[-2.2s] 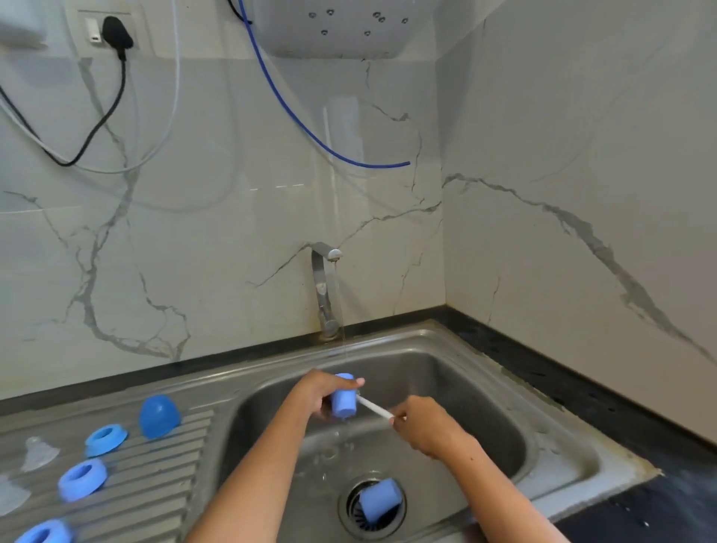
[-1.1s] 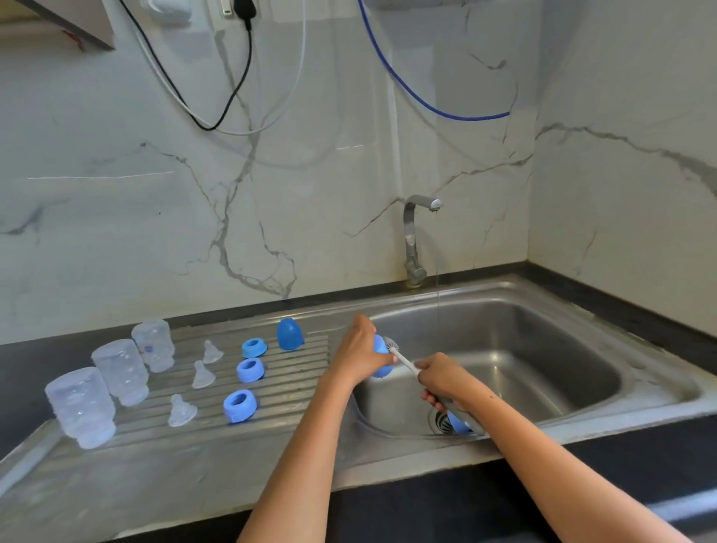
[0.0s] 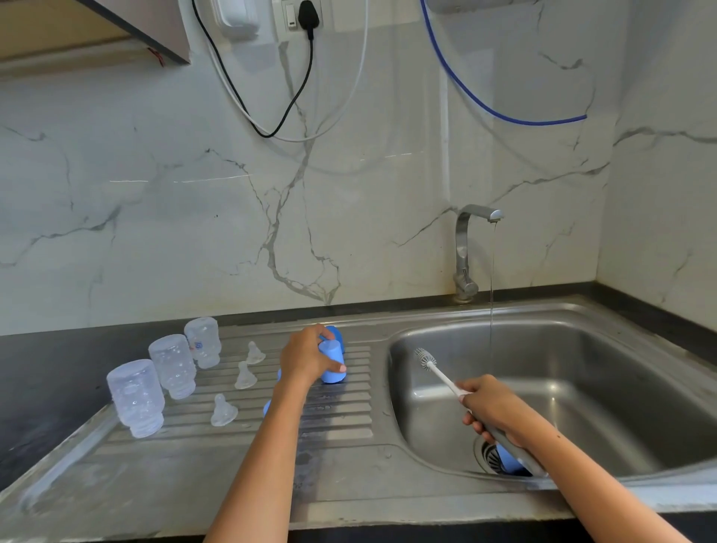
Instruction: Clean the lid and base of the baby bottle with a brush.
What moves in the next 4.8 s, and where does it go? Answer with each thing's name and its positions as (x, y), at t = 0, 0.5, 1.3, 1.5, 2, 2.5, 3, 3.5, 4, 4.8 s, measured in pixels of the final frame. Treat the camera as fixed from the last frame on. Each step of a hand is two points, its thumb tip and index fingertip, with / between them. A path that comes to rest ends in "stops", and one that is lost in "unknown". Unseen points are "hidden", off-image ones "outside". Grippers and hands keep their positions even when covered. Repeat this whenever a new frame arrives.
light blue bottle cap: (509, 460) (509, 460) (509, 460) (512, 458) (486, 375) (463, 331) (459, 326) (475, 323) (474, 315) (474, 322)
white and grey bottle brush: (479, 411) (486, 408) (612, 396) (611, 403) (602, 394) (584, 378) (584, 376) (578, 380) (584, 382) (589, 376)
left hand: (346, 368)/(332, 340) (367, 335)/(348, 316) (522, 435)/(513, 412) (524, 462)/(514, 437) (503, 383)/(491, 362) (467, 318)/(473, 330) (469, 312)/(472, 324) (491, 306)/(491, 307) (480, 297)/(482, 299) (479, 309)/(483, 308)
right hand: (467, 396)/(455, 380) (477, 392)/(463, 378) (610, 389)/(593, 385) (604, 391)/(585, 386) (593, 385)/(570, 371) (563, 342)/(552, 354) (560, 348)/(549, 358) (559, 360)/(540, 347) (561, 353)/(543, 342) (564, 354)/(550, 342)

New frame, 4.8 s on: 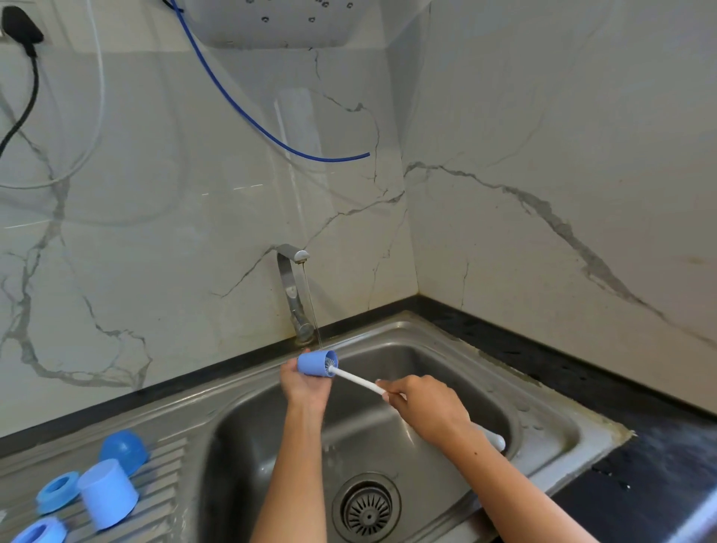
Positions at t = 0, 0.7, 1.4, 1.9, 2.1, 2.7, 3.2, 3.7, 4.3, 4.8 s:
light blue bottle cap: (317, 364) (313, 366) (322, 365) (324, 365) (328, 369) (325, 378) (329, 384) (326, 361) (320, 361) (335, 363)
white and grey bottle brush: (409, 403) (404, 399) (412, 398) (408, 400) (409, 407) (413, 390) (419, 386) (418, 389) (404, 389) (405, 389)
left hand: (310, 355)/(312, 354) (310, 352)/(305, 368) (313, 352)/(320, 361) (313, 353)/(320, 365) (327, 354)/(321, 369) (326, 366)/(327, 377) (329, 364)/(327, 377) (315, 348)/(322, 359) (316, 349)/(317, 359) (328, 351)/(325, 362)
right hand: (385, 388)/(374, 377) (380, 392)/(370, 380) (386, 390)/(376, 382) (381, 393)/(374, 387) (384, 393)/(376, 382) (394, 380)/(377, 369) (390, 375)/(378, 363) (389, 377)/(381, 360) (384, 381)/(373, 363) (388, 382)/(380, 369)

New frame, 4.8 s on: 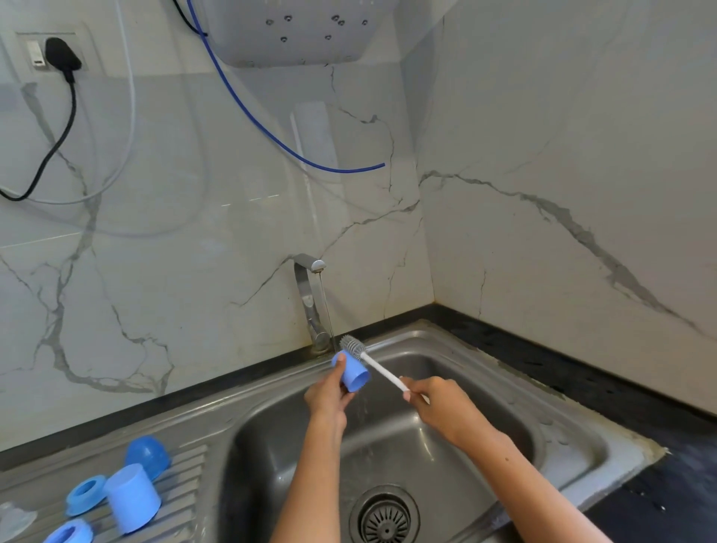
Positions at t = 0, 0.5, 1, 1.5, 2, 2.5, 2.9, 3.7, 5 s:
light blue bottle cap: (352, 372) (347, 368) (344, 368) (329, 366) (324, 374) (313, 373) (325, 372) (335, 360) (317, 367)
white and grey bottle brush: (422, 400) (419, 403) (413, 402) (419, 411) (412, 420) (413, 427) (410, 416) (408, 407) (408, 413)
left hand: (345, 360)/(342, 371) (337, 357)/(342, 360) (343, 355)/(350, 352) (325, 355)/(330, 354) (325, 360)/(329, 362) (308, 360)/(320, 361) (318, 365)/(326, 367) (340, 352)/(343, 351) (320, 353)/(321, 357)
right hand: (405, 392)/(398, 379) (405, 388)/(394, 376) (402, 388)/(389, 376) (405, 395)/(390, 389) (396, 404)/(384, 390) (395, 411)/(383, 396) (394, 402)/(381, 389) (395, 387)/(384, 375) (396, 397)/(381, 386)

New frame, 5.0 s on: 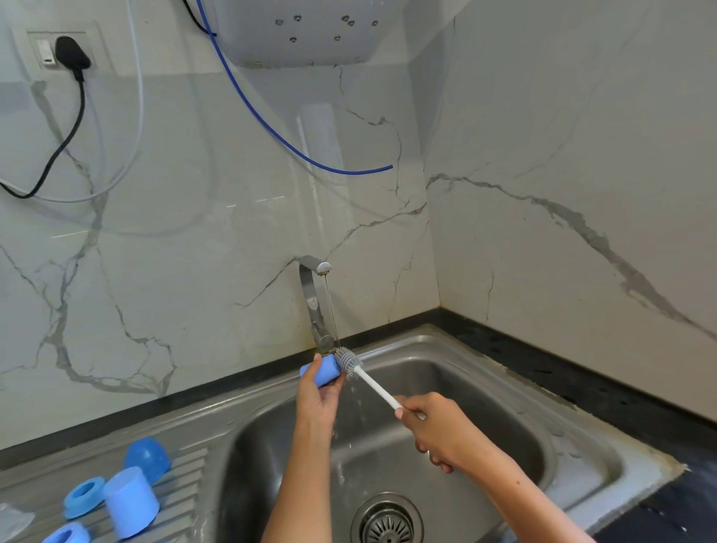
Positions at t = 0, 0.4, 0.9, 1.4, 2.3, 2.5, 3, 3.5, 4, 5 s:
light blue bottle cap: (322, 371) (337, 371) (349, 374) (333, 382) (265, 475) (221, 487) outside outside outside outside
white and grey bottle brush: (414, 421) (415, 418) (417, 421) (416, 425) (329, 467) (315, 494) (320, 501) (315, 503) (316, 504) (416, 423)
left hand: (325, 357)/(325, 361) (336, 360)/(347, 361) (347, 362)/(354, 362) (334, 366)/(338, 365) (291, 470)/(259, 460) (247, 478)/(230, 461) outside/(131, 513) outside/(123, 519) (127, 499)/(107, 493) (303, 354)/(304, 351)
right hand: (402, 404)/(386, 392) (401, 399)/(386, 388) (402, 400)/(393, 385) (401, 408)/(393, 394) (325, 462)/(311, 457) (306, 478)/(288, 481) (308, 483)/(294, 471) (302, 485)/(286, 463) (304, 486)/(286, 465) (412, 413)/(398, 402)

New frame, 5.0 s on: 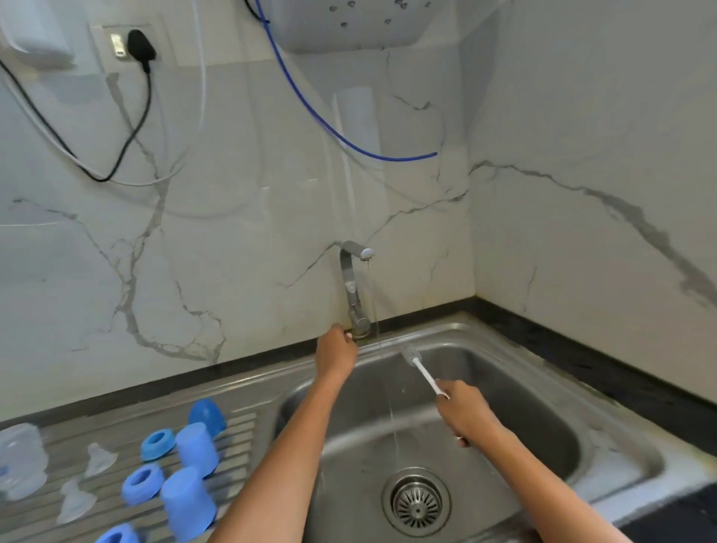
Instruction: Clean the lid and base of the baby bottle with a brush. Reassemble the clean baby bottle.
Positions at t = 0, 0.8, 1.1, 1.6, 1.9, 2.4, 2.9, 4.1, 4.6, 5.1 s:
white and grey bottle brush: (450, 406) (454, 395) (455, 395) (467, 405) (476, 431) (475, 438) (612, 372) (625, 363) (631, 369) (631, 369)
left hand: (344, 335)/(344, 332) (361, 316)/(361, 303) (369, 322)/(363, 298) (375, 372)/(362, 346) (399, 410)/(385, 397) (407, 408)/(402, 395) (422, 402)/(417, 391) (424, 407)/(420, 397) (404, 401)/(403, 392) (365, 412)/(359, 408)
right hand: (448, 397)/(434, 385) (445, 394)/(434, 374) (445, 393)/(434, 375) (450, 395)/(439, 389) (452, 406)/(456, 406) (461, 408)/(453, 393) (583, 357)/(582, 352) (626, 365)/(611, 360) (494, 350)/(487, 347) (404, 410)/(400, 404)

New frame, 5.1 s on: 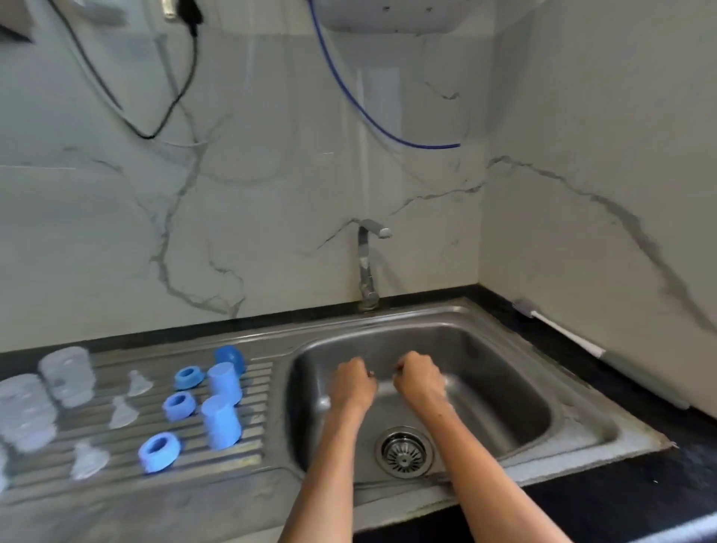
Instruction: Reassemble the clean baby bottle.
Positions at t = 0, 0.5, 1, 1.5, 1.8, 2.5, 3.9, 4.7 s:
clear bottle nipple: (139, 383) (139, 383) (139, 383) (139, 383) (141, 384) (114, 361) (244, 354) (255, 361)
teal blue screw ring: (188, 377) (188, 377) (188, 377) (188, 377) (188, 377) (188, 377) (258, 354) (247, 361)
left hand: (368, 370)/(362, 367) (320, 356)/(305, 319) (85, 383)/(84, 354) (90, 396)/(90, 374) (94, 390)/(92, 364) (118, 366)/(101, 347) (244, 367)/(238, 344) (247, 364)/(247, 343)
right hand: (402, 373)/(398, 367) (350, 339)/(341, 314) (222, 332)/(223, 323) (152, 364)/(139, 351) (154, 368)/(136, 372) (189, 368)/(165, 361) (261, 370)/(263, 339) (247, 379)/(252, 349)

